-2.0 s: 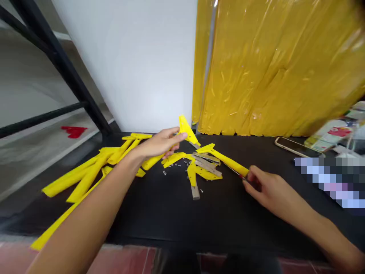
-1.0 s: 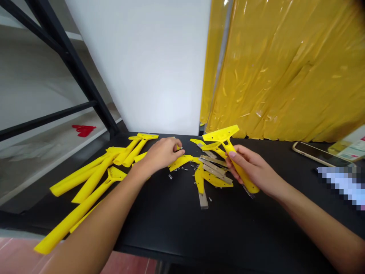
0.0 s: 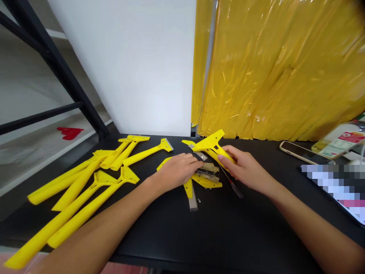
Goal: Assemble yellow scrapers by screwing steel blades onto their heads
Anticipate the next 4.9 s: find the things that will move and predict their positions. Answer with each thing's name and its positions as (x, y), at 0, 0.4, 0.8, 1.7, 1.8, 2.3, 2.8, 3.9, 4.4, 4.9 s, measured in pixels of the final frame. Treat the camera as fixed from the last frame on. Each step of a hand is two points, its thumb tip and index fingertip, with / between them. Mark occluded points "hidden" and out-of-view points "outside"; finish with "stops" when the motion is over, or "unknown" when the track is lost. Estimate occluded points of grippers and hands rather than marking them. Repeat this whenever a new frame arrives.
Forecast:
yellow scraper handle: (222, 155) (222, 165) (217, 170) (218, 177) (218, 177) (218, 177) (221, 177) (218, 175) (218, 177) (221, 184)
steel scraper blade: (201, 156) (198, 145) (193, 147) (194, 157) (194, 157) (196, 154) (205, 153) (201, 149) (201, 149) (200, 153)
left hand: (198, 169)/(204, 167) (193, 153)/(194, 142) (192, 153)/(191, 148) (190, 161)/(193, 156) (190, 162)/(193, 157) (192, 163)/(193, 159) (199, 165)/(201, 160) (194, 154)/(199, 150) (194, 153)/(198, 152) (194, 158)/(196, 157)
right hand: (219, 157)/(219, 159) (213, 163)/(215, 169) (210, 171)/(212, 177) (208, 175)/(209, 181) (208, 175)/(209, 181) (208, 174)/(209, 180) (209, 170)/(210, 175) (210, 174)/(205, 170) (211, 175)/(207, 176) (209, 176)/(204, 174)

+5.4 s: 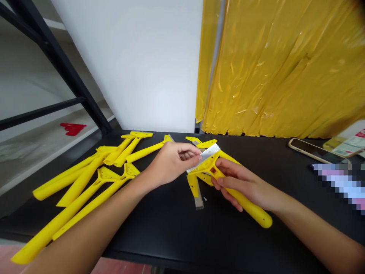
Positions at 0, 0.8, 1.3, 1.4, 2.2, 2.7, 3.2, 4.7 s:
yellow scraper handle: (230, 188) (231, 189) (236, 180) (236, 179) (232, 186) (232, 186) (229, 185) (244, 173)
steel scraper blade: (204, 156) (203, 158) (209, 150) (210, 150) (203, 157) (203, 160) (176, 203) (178, 260)
yellow clamp plate: hidden hidden (176, 157) (176, 156) (175, 138) (192, 150) (195, 148) (216, 161)
left hand: (203, 159)/(203, 159) (202, 161)/(202, 161) (180, 157)/(179, 153) (177, 162)/(178, 156) (175, 134)/(175, 137) (197, 151)/(192, 137) (194, 149)/(196, 140) outside/(188, 269)
right hand: (216, 181)/(215, 178) (215, 181)/(214, 178) (221, 172)/(218, 166) (221, 170)/(219, 165) (215, 177)/(216, 173) (215, 178)/(214, 174) (213, 169)/(216, 169) (225, 153)/(230, 164)

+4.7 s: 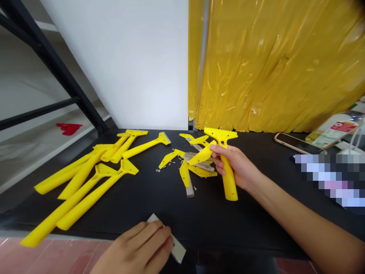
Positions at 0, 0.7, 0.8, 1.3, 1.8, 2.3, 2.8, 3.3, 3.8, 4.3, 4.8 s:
yellow scraper handle: (226, 164) (229, 155) (228, 155) (228, 155) (226, 166) (228, 168) (222, 176) (219, 177) stops
steel scraper blade: (168, 239) (195, 150) (195, 150) (199, 154) (192, 153) (194, 151) (197, 155) (197, 155) (195, 153) stops
yellow clamp plate: (202, 155) (214, 147) (213, 148) (209, 149) (204, 154) (206, 148) (200, 150) (192, 148) (188, 147) (190, 151) (190, 151)
left hand: (158, 257)/(176, 245) (200, 143)/(199, 142) (199, 144)/(197, 143) (197, 149)/(197, 147) (195, 147)/(187, 148) (192, 142)/(192, 144) (197, 150)/(193, 141) (199, 151)/(196, 144) (196, 148)/(188, 134) (197, 148)/(187, 138) (197, 148)/(194, 141)
right hand: (210, 147)/(215, 157) (220, 141)/(219, 138) (220, 140)/(218, 137) (214, 155)/(222, 151) (206, 150)/(207, 151) (208, 150)/(212, 154) (202, 153)/(204, 157) (200, 157)/(198, 159) (198, 159)/(197, 158) (200, 154)/(198, 155) (200, 156)/(199, 156)

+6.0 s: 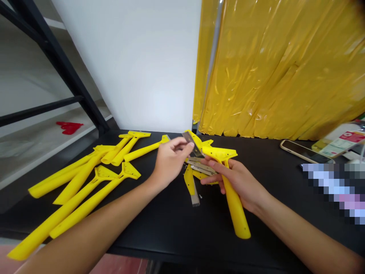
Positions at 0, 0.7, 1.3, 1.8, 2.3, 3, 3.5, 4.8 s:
yellow scraper handle: (230, 190) (234, 192) (233, 186) (235, 200) (233, 201) (231, 200) (231, 198) (228, 194)
steel scraper blade: (192, 145) (205, 162) (208, 157) (207, 153) (206, 161) (208, 161) (209, 161) (210, 158)
yellow clamp plate: (197, 142) (210, 164) (212, 160) (208, 162) (208, 169) (207, 169) (208, 168) (208, 166)
left hand: (195, 145)/(195, 149) (198, 165)/(212, 168) (215, 166)/(212, 163) (205, 168)/(202, 164) (205, 176)/(202, 171) (201, 171)/(211, 168) (204, 173)/(204, 169) (207, 165)/(208, 161)
right hand: (207, 161)/(204, 161) (212, 160)/(215, 171) (213, 157)/(216, 169) (203, 186)/(208, 191) (204, 187)/(209, 187) (205, 168)/(204, 179) (205, 168)/(204, 179) (209, 167)/(210, 185)

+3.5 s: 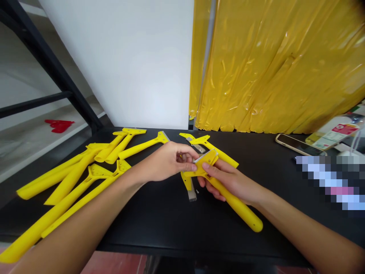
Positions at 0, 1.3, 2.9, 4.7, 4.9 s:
yellow scraper handle: (226, 193) (224, 188) (182, 170) (179, 167) (180, 166)
steel scraper blade: (205, 156) (206, 153) (192, 132) (193, 134) (193, 135)
yellow clamp plate: (204, 164) (204, 161) (190, 138) stops
left hand: (200, 169)/(200, 165) (202, 160)/(204, 156) (192, 142)/(191, 155) (193, 142)/(190, 149) (193, 144)/(192, 151)
right hand: (201, 164)/(200, 174) (205, 162)/(206, 180) unknown

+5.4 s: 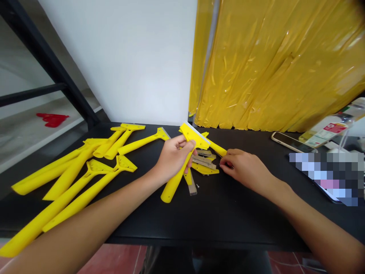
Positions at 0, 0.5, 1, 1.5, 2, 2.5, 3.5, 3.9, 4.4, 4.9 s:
yellow scraper handle: (181, 164) (182, 170) (182, 172) (182, 171) (182, 170) (194, 151) (178, 181) (163, 156) (167, 159) (169, 163)
steel scraper blade: (197, 134) (197, 134) (198, 137) (198, 136) (202, 137) (210, 146) (210, 187) (188, 143) (191, 149) (196, 154)
yellow clamp plate: (194, 138) (194, 139) (195, 142) (195, 141) (198, 142) (203, 147) (202, 189) (185, 147) (188, 152) (192, 157)
small dark screwdriver: hidden hidden hidden hidden hidden (224, 159) (208, 157) (226, 162) hidden hidden
left hand: (197, 142)/(195, 152) (200, 145)/(198, 154) (201, 147)/(198, 157) (200, 147)/(199, 155) (200, 149)/(200, 160) (203, 158)/(201, 158) (203, 169)/(201, 170) (182, 139)/(177, 142) (184, 143)/(181, 144) (188, 147)/(185, 150)
right hand: (224, 163)/(223, 167) (205, 151)/(206, 153) (203, 151)/(206, 154) (204, 150)/(207, 146) (205, 155)/(202, 149) (209, 160)/(210, 153) (209, 173)/(198, 180) (215, 166)/(211, 166) (207, 180)/(200, 178) (204, 178)/(203, 179)

